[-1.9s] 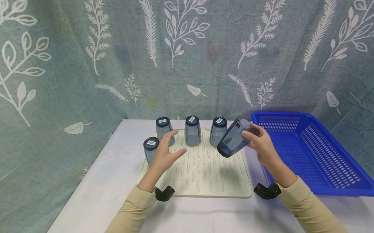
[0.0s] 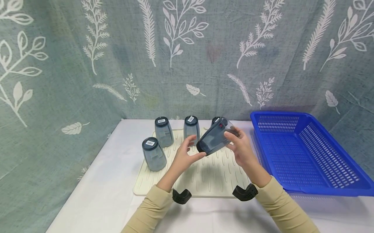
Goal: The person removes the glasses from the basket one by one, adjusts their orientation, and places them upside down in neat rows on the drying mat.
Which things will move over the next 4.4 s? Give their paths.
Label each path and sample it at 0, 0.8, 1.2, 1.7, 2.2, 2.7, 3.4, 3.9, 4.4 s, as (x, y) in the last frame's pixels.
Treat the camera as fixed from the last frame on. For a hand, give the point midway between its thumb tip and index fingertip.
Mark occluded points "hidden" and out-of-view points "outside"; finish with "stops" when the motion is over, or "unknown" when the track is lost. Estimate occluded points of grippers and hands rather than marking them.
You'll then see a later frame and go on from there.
translucent blue-gray drinking glass: (215, 137) (210, 137) (208, 137) (207, 139) (206, 140) (204, 140) stops
left hand: (194, 143) (196, 145) (193, 144) (191, 144) (188, 143) (185, 140) (182, 135) (182, 133) (180, 132)
right hand: (220, 130) (216, 131) (214, 132) (215, 135) (213, 139) (215, 138) (212, 141) (211, 141) (209, 144)

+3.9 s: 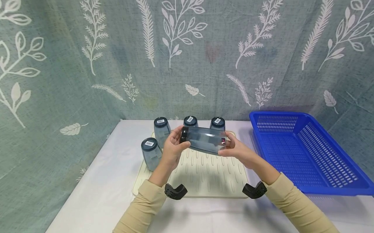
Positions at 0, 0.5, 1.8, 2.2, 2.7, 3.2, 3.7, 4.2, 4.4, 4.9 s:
translucent blue-gray drinking glass: (203, 140) (202, 141) (194, 144) (192, 144) (191, 145) (189, 148) (190, 152) stops
left hand: (181, 133) (180, 132) (182, 132) (186, 132) (187, 134) (186, 137) (187, 140) (189, 142) stops
right hand: (210, 142) (209, 144) (209, 143) (209, 145) (209, 148) (208, 151) (209, 154) unknown

